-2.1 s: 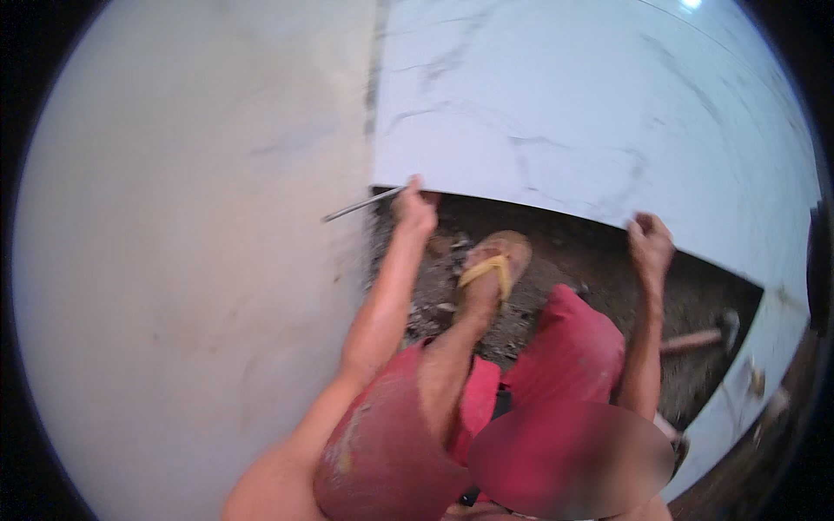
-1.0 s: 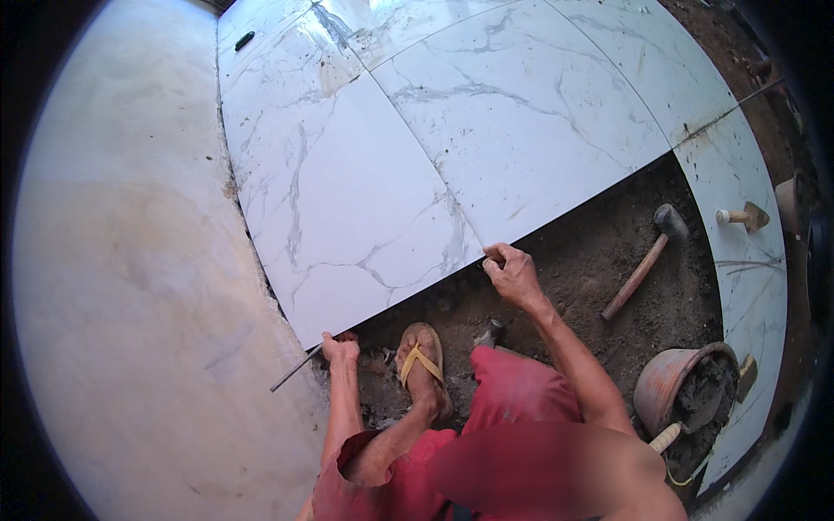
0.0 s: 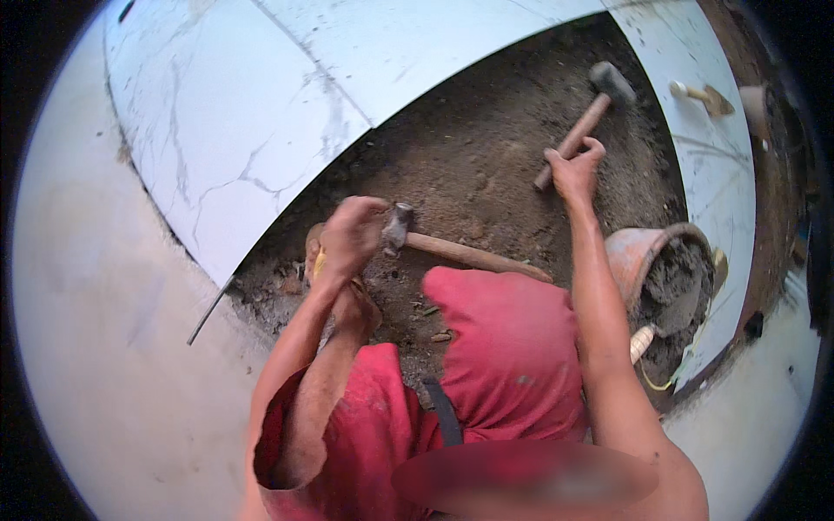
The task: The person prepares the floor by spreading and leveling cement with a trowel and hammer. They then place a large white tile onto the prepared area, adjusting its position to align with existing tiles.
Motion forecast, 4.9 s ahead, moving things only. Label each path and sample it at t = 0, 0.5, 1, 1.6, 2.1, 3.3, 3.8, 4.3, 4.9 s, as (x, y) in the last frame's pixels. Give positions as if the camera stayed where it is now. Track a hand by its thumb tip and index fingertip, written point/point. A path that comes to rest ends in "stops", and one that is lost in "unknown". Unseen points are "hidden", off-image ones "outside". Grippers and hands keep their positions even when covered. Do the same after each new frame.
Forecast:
pointed steel chisel: hidden hidden hidden hidden hidden hidden (356, 279) (296, 274) (297, 239)
left hand: (377, 222)/(381, 208) (252, 368)/(245, 358) (211, 401)/(205, 399) (190, 379)/(184, 374) (182, 364)/(181, 356) (329, 323)/(327, 306) (352, 272)/(352, 257) (287, 255)/(289, 253) (263, 232)/(268, 226)
right hand: (551, 149)/(588, 140) (549, 133)/(585, 125) (560, 131)/(591, 122) (533, 383)/(535, 379) (486, 494)/(488, 480) (578, 316)/(583, 318) (363, 308)/(366, 282) (367, 246)/(368, 231) (373, 104)/(388, 91)

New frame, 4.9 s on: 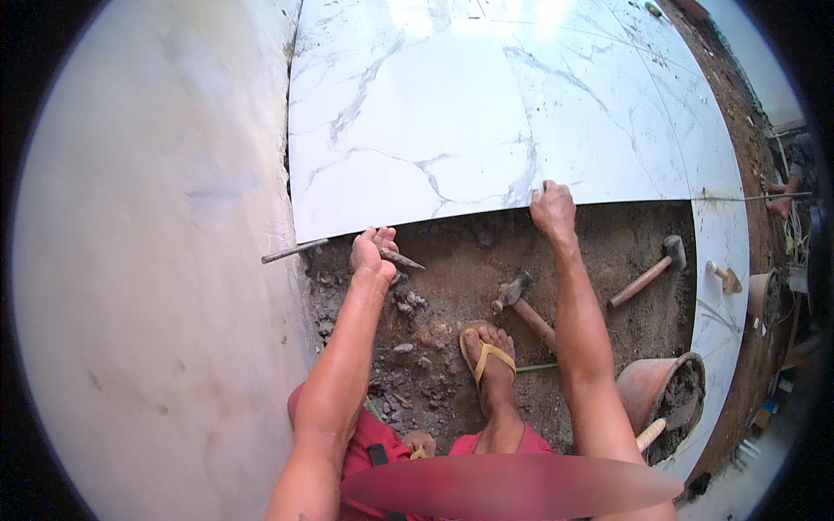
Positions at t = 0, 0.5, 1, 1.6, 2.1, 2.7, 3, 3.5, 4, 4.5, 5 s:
large white marble-patterned tile: (410, 124) (413, 117) (410, 118) (411, 117) (442, 104) (698, 259) outside outside outside outside outside
pointed steel chisel: (394, 257) (397, 246) (398, 248) (401, 247) (443, 244) outside outside outside outside outside outside
left hand: (367, 228)/(372, 227) (372, 221)/(381, 218) (370, 224)/(380, 220) (373, 223)/(382, 221) (413, 205)/(418, 208) (551, 502)/(548, 502) outside outside outside outside outside
right hand: (538, 190)/(548, 188) (537, 175)/(545, 171) (527, 141)/(541, 145) (529, 116)/(534, 139) (597, 87)/(608, 118) unknown

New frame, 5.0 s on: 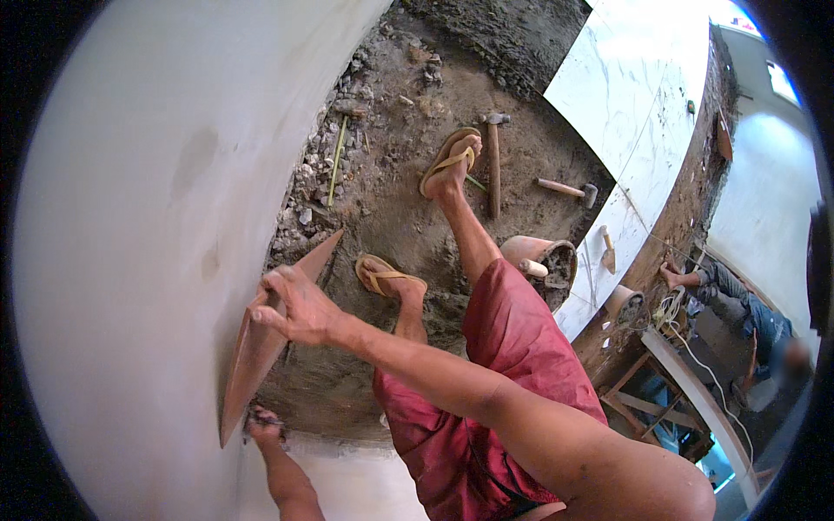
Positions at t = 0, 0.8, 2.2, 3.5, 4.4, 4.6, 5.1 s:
large white marble-patterned tile: (265, 339) (283, 288) (283, 288) hidden hidden hidden hidden
pointed steel chisel: (263, 419) (397, 205) outside outside outside outside outside
ball-peen hammer with long wooden handle: (494, 164) (494, 164) (471, 38) (473, 21) (489, 21) (452, 21) (462, 11)
left hand: (246, 406)/(253, 401) (405, 201)/(397, 199) outside outside outside stops
right hand: (261, 310)/(270, 283) (341, 192)/(333, 160) (463, 48)/(454, 52) (459, 32)/(463, 34) (463, 28)/(469, 29) (444, 33)/(447, 35) (455, 27)/(461, 27)

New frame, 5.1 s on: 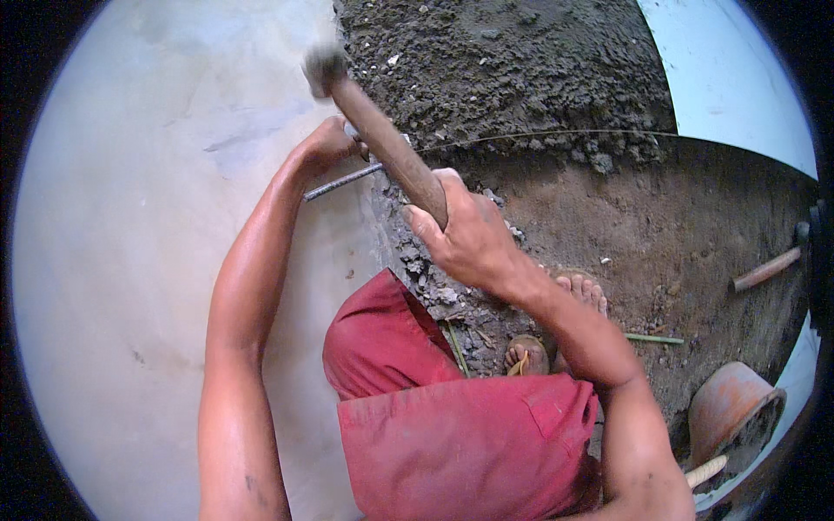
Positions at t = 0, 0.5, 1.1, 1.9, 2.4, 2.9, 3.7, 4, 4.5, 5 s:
pointed steel chisel: (356, 137) (354, 113) (380, 103) (364, 107) (355, 118) (361, 115) (368, 114) (359, 105) (369, 86) (387, 85)
ball-peen hammer with long wooden handle: (401, 163) (439, 147) (533, 118) (425, 150) (412, 165) (426, 147) (425, 155) (442, 159) (505, 229) (511, 253)
left hand: (363, 147)/(374, 139) (364, 124)/(369, 120) (385, 118)/(387, 116) (378, 119)/(374, 120) (369, 126)/(378, 116) (365, 130)/(375, 121) (366, 121)/(377, 115) (371, 112)/(373, 108) (383, 89)/(379, 86) (395, 77)/(393, 74)
right hand: (413, 211)/(435, 182) (439, 191)/(461, 173) (476, 153)/(497, 122) (421, 189)/(439, 160) (423, 198)/(434, 168) (422, 184)/(442, 157) (430, 184)/(443, 155) (444, 204)/(456, 166) (518, 261)/(521, 226) (518, 285)/(526, 254)

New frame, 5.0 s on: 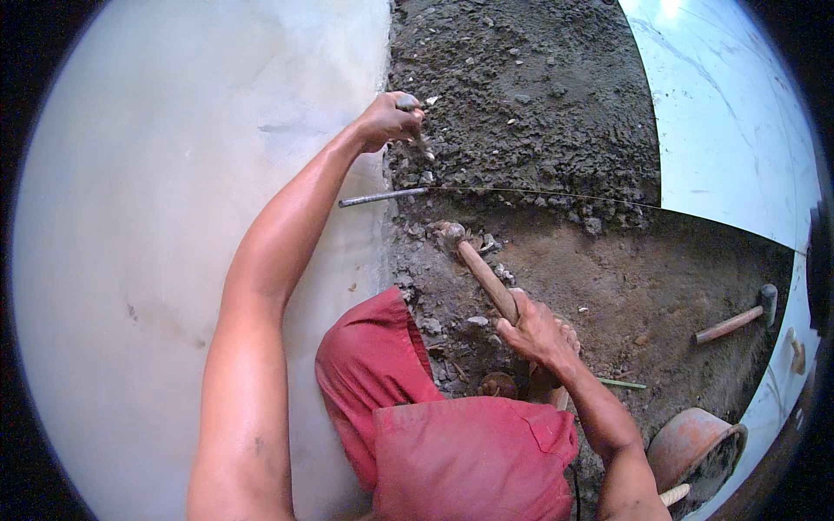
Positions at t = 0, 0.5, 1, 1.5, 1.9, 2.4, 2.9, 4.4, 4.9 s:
pointed steel chisel: (414, 124) (517, 179) (486, 230) (487, 238) (521, 256) (540, 289) (540, 289) (507, 274) (485, 264)
ball-peen hammer with long wooden handle: (498, 293) (521, 333) (519, 333) (564, 345) (654, 353) stops
cement trowel with pale handle: (678, 494) (678, 494) (678, 494) (678, 494) (675, 488) (678, 512) (588, 517) (684, 511) outside
left hand: (424, 118)/(422, 115) (541, 178)/(534, 176) (501, 232)/(504, 222) (512, 226)/(514, 213) (528, 268)/(531, 251) (543, 307)/(551, 277) (544, 308)/(552, 280) (506, 287)/(515, 264) (495, 279)/(498, 257)
right hand: (500, 322)/(509, 296) (535, 346)/(526, 325) (522, 336)/(527, 316) (568, 385)/(582, 365) (689, 486)/(704, 485) (675, 512)/(669, 512) outside (685, 515)/(683, 520) outside

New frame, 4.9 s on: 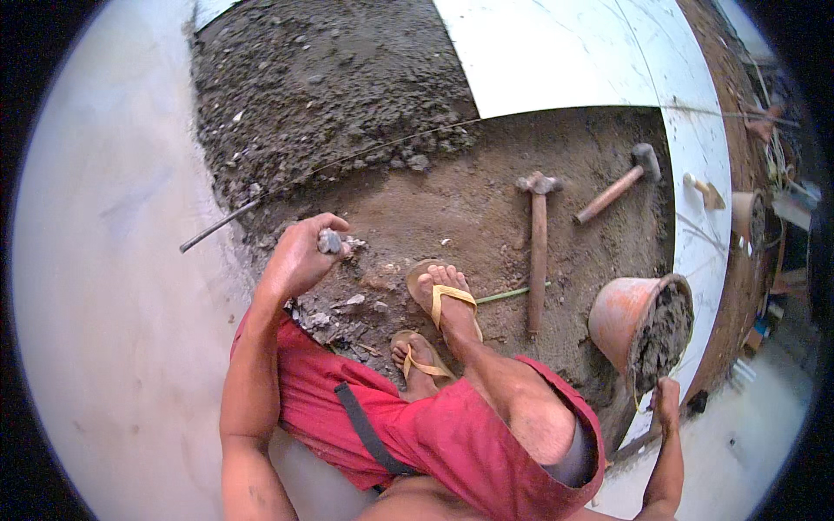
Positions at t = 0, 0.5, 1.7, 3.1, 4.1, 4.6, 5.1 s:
pointed steel chisel: (332, 244) (325, 264) (326, 266) (343, 266) (329, 258) (322, 265) (293, 272)
cement trowel with pale handle: (658, 384) (676, 257) (467, 95) (348, 176) (305, 58) (336, 18) (302, 44)
left hand: (347, 252)/(342, 232) (329, 270)/(327, 241) (330, 274)/(326, 242) (340, 278)/(343, 265) (320, 270)/(322, 255) (328, 272)/(321, 261) (303, 270)/(297, 257)
right hand: (652, 390)/(657, 390) (693, 283)/(695, 288) (500, 84)/(516, 104) (347, 189)/(361, 205) (324, 66)/(342, 56) (358, 14)/(374, 9) (320, 41)/(336, 36)

